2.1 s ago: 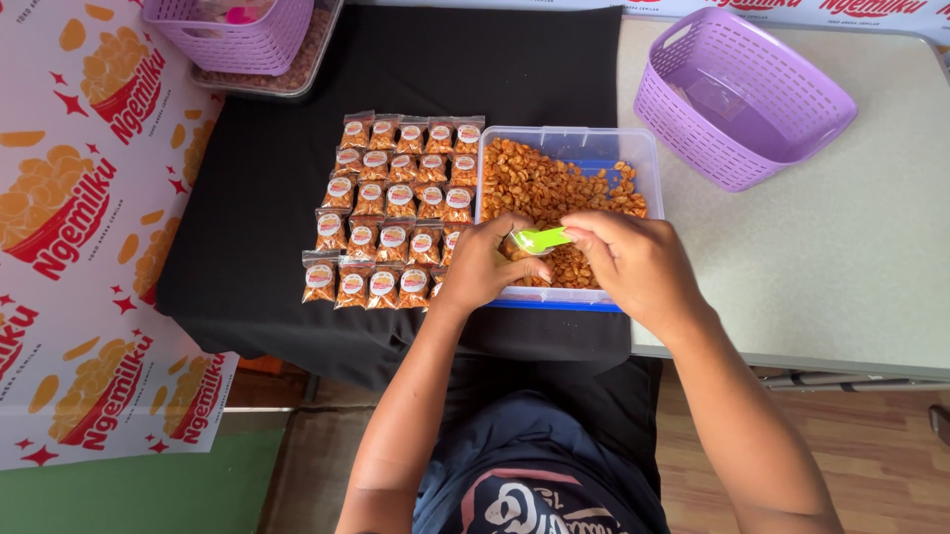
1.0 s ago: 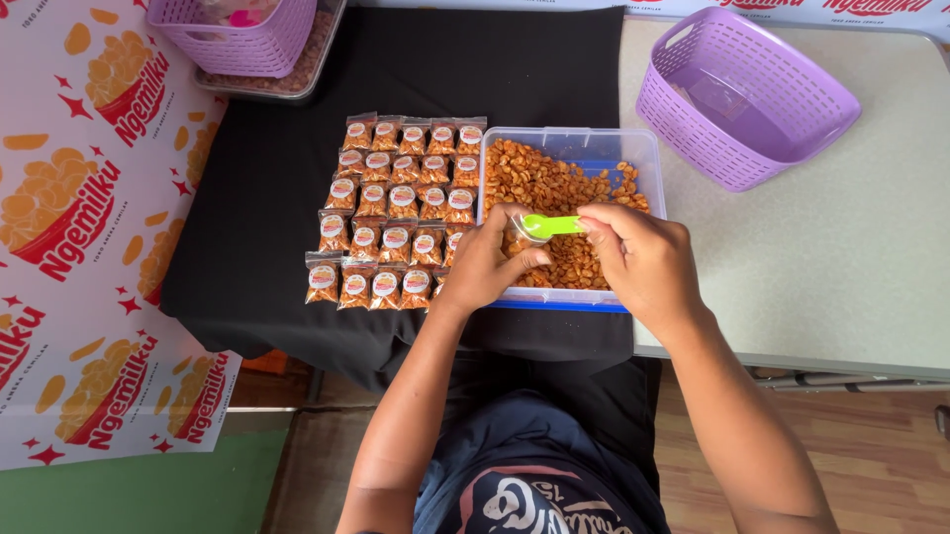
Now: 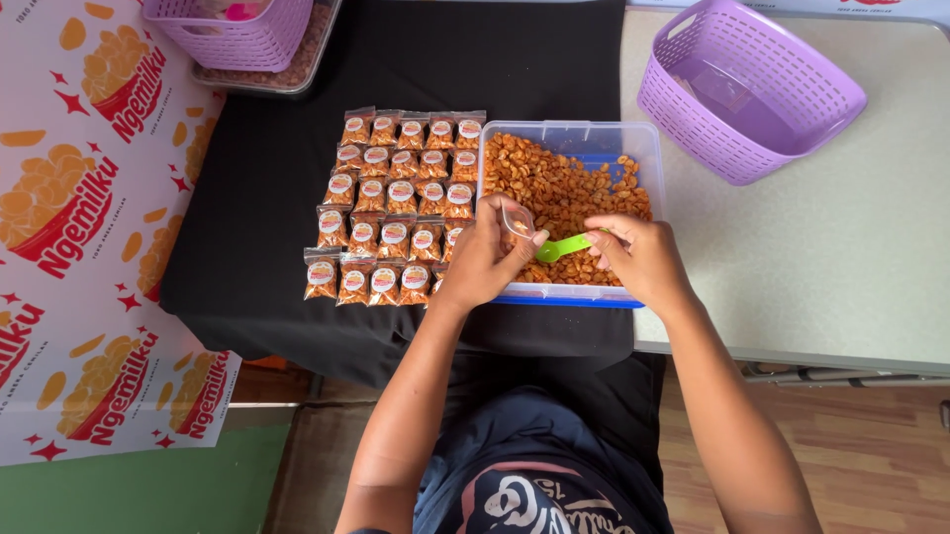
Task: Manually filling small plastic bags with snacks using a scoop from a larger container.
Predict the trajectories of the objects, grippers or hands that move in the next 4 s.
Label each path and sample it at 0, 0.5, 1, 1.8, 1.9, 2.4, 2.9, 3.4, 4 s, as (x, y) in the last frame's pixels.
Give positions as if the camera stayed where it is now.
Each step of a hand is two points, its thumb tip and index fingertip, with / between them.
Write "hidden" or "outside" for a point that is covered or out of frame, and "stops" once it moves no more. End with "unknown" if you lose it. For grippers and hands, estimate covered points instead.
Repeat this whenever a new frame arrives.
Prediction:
green plastic scoop: (566, 246) (566, 261) (569, 262) (586, 232) (590, 225) (592, 214) (571, 220) (552, 228) (552, 226)
left hand: (543, 239)/(515, 210) (548, 250)/(526, 220) stops
right hand: (596, 234)/(585, 224) (590, 245)/(582, 246) (596, 238)/(589, 241) (621, 210)/(616, 210) (630, 205)/(624, 205) (645, 196)/(637, 194) (612, 215)/(606, 206) (583, 231)/(566, 223) (593, 223)/(577, 221)

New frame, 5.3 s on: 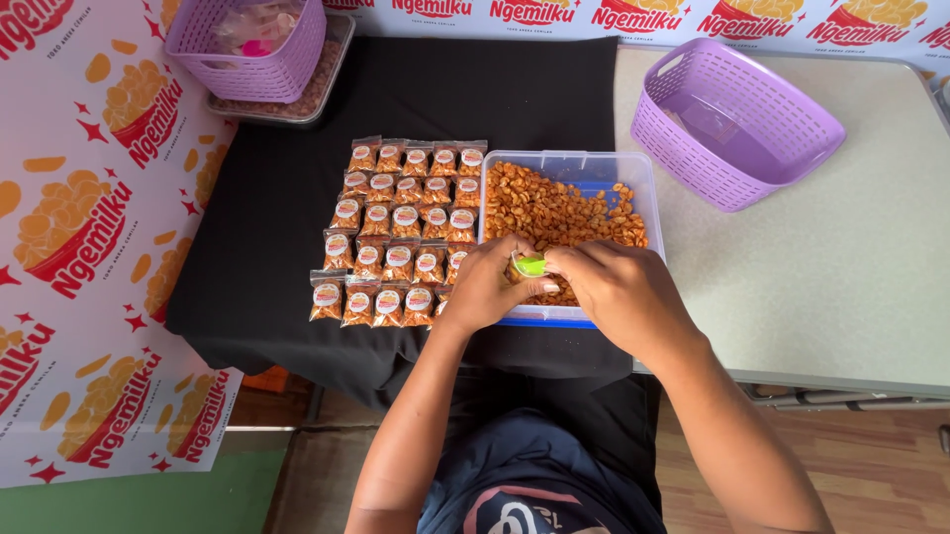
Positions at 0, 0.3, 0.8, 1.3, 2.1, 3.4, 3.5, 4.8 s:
green plastic scoop: (536, 267) (536, 266) (538, 268) (597, 249) (570, 257) (577, 239) (574, 242) (546, 256)
right hand: (565, 264)/(545, 261) (563, 265)/(543, 259) (567, 259)/(543, 258) (629, 241)/(620, 234) (592, 240)/(591, 238) (618, 220)/(613, 219) (612, 224)/(608, 222) (577, 245)/(560, 244)

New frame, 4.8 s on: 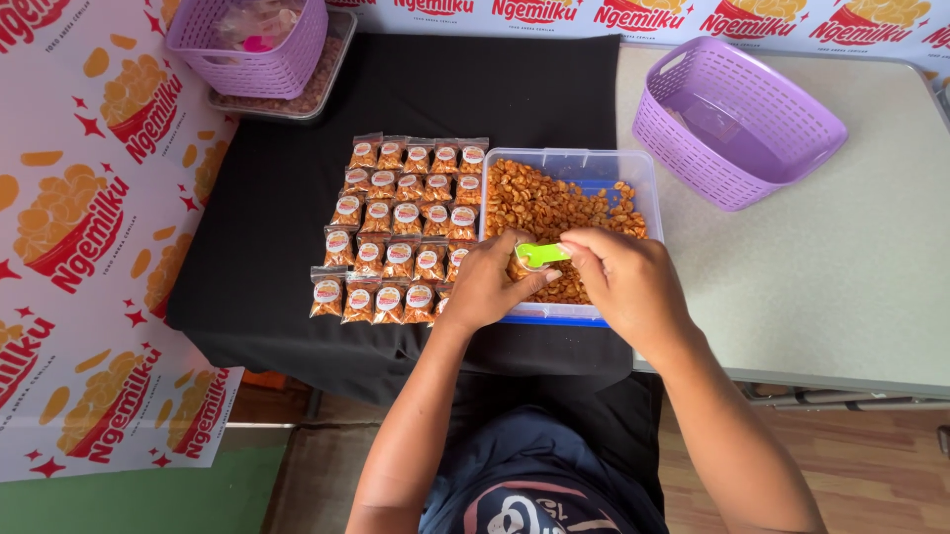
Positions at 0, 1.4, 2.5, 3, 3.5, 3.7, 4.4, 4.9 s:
green plastic scoop: (546, 254) (560, 247) (564, 248) (638, 279) (623, 296) (620, 297) (653, 295) (653, 295)
small clear zip bag with snacks: (525, 263) (528, 260) (527, 262) (528, 259) (533, 261) (534, 263) (547, 269) (539, 274)
left hand: (554, 280)/(533, 249) (544, 271)/(542, 247) (553, 280)/(536, 253) (541, 257)/(548, 247) (542, 257)/(554, 245) (542, 257)/(554, 243) (552, 268)/(553, 265) (555, 292)/(553, 260)
right hand: (577, 243)/(560, 242) (590, 239)/(572, 236) (604, 244)/(588, 240) (674, 270)/(671, 261) (650, 282)/(653, 286) (648, 289)/(653, 288) (555, 275)/(555, 265) (554, 274)/(558, 272)

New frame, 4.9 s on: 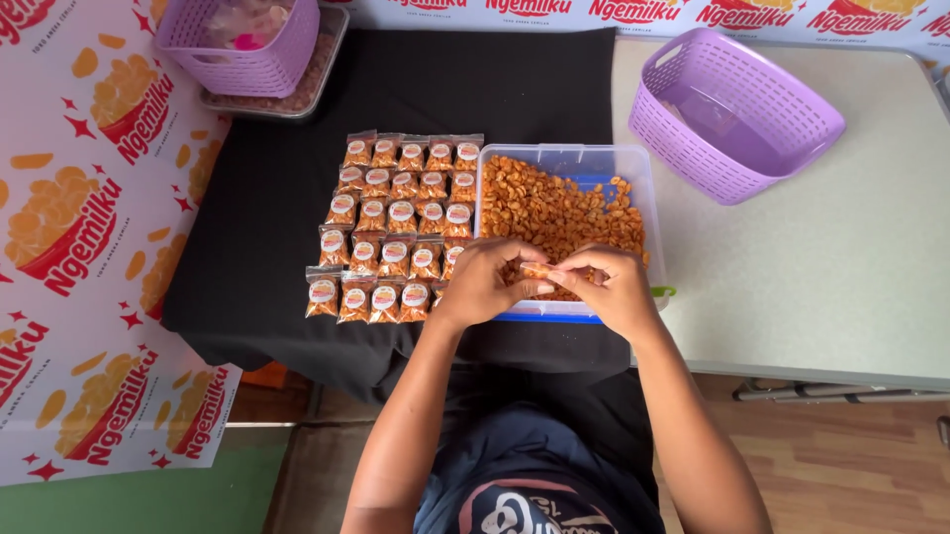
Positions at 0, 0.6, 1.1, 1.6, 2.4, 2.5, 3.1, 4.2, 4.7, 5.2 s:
right hand: (551, 272)/(555, 270) (556, 281)/(559, 280) (558, 285)/(556, 277) (557, 287)/(552, 270) (552, 285)/(549, 276) (553, 285)/(549, 278) (545, 280)/(544, 273) (549, 280)/(546, 278) (538, 279)/(535, 274) (533, 280)/(533, 274)

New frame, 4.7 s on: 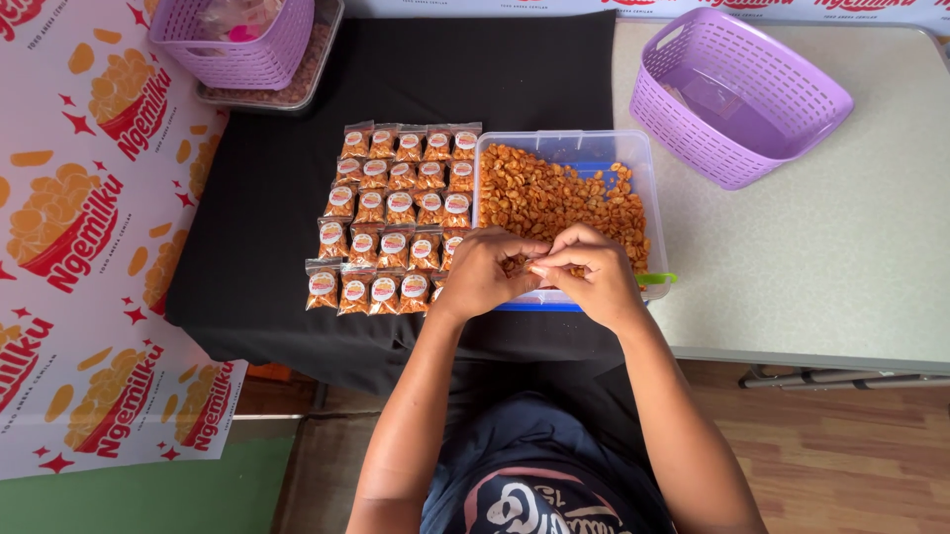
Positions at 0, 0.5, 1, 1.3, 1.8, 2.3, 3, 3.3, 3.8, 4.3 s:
small clear zip bag with snacks: (534, 267) (533, 267) (540, 264) (540, 261) (541, 261) (541, 255) (546, 251) stops
left hand: (540, 283)/(545, 249) (540, 285)/(547, 250) (542, 283)/(547, 248) (545, 278)/(547, 246) (546, 276)/(544, 244) (549, 275)/(541, 246) (543, 264)/(541, 253) (540, 259)/(539, 253) (537, 250)/(530, 269) (540, 253)/(537, 258)
right hand: (538, 266)/(535, 261) (534, 267)/(534, 261) (543, 268)/(543, 252) (547, 259)/(545, 246) (556, 252)/(556, 255) (557, 252)/(561, 242) (556, 255)/(558, 241) (552, 260)/(557, 239) (561, 245)/(555, 236) (566, 240)/(555, 245)

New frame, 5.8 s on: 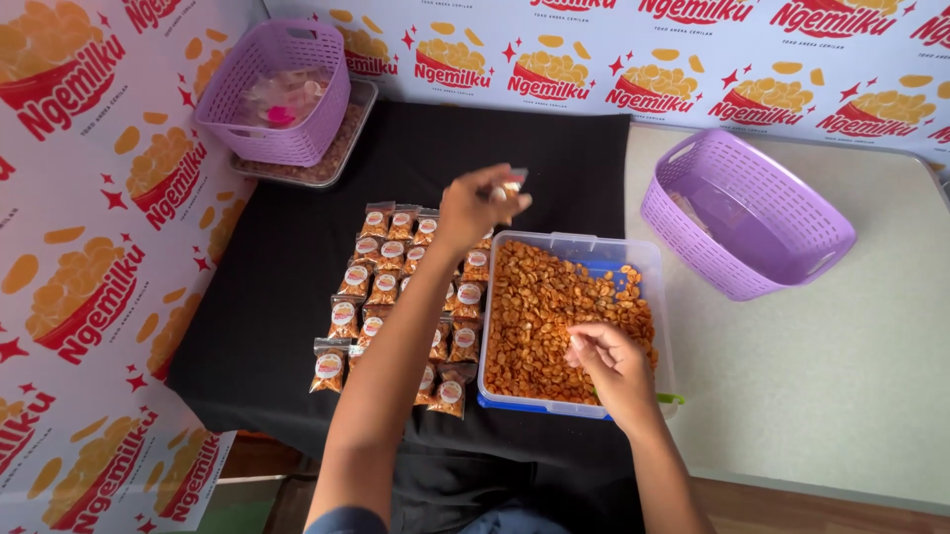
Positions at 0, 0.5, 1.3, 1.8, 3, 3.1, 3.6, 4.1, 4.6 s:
small clear zip bag with snacks: (505, 193) (524, 215) (516, 226) (511, 233) stops
empty clear zip bag with round label: hidden hidden hidden hidden (746, 240) (707, 260) (579, 342) (563, 333) (561, 363)
left hand: (535, 205)/(516, 172) (538, 227)/(519, 210) (551, 193)/(535, 188) (577, 295)/(562, 281) (570, 309)/(564, 293) (573, 314)/(569, 297) (562, 339)/(577, 331) (560, 359)/(557, 349) (569, 388)/(561, 372)
right hand: (576, 340)/(568, 332) (580, 340)/(573, 332) (578, 347)/(571, 339) (729, 222)/(733, 216) (764, 222)/(753, 223) (729, 242)/(711, 239) (583, 323)/(576, 320) (557, 355)/(562, 348) (573, 363)/(554, 342)

